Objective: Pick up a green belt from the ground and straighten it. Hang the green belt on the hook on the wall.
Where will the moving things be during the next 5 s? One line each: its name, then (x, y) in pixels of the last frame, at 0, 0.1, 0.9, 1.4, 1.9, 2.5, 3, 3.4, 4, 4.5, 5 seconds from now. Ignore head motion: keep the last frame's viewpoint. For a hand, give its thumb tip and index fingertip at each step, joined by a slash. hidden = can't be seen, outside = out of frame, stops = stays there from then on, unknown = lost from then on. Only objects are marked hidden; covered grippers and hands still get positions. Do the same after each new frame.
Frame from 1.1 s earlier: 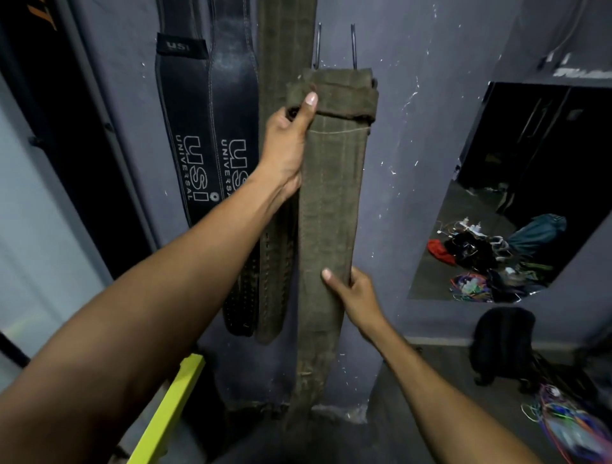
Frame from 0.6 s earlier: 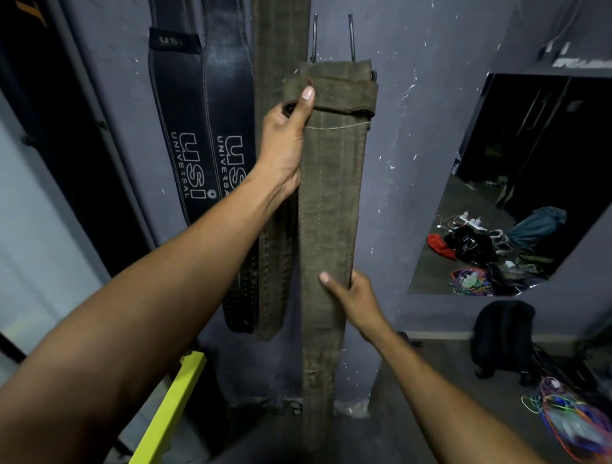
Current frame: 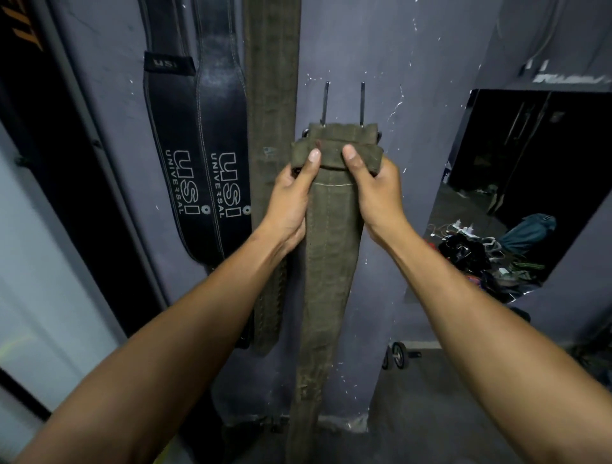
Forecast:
green weightlifting belt: (330, 263) (330, 262) (336, 259) (330, 260) (337, 221) (346, 153) (365, 85) (373, 65) (358, 68) (356, 107) (359, 117)
left hand: (319, 159)/(332, 157) (322, 168)/(336, 167) (327, 219)/(331, 210) (313, 105)/(317, 118) (317, 26)/(304, 8) outside outside outside outside outside (346, 131)/(356, 136)
right hand: (346, 151)/(341, 151) (343, 144)/(336, 147) (351, 113)/(340, 123) (342, 111)/(327, 121) (369, 13)/(358, 57) outside outside outside outside outside (370, 111)/(356, 124)

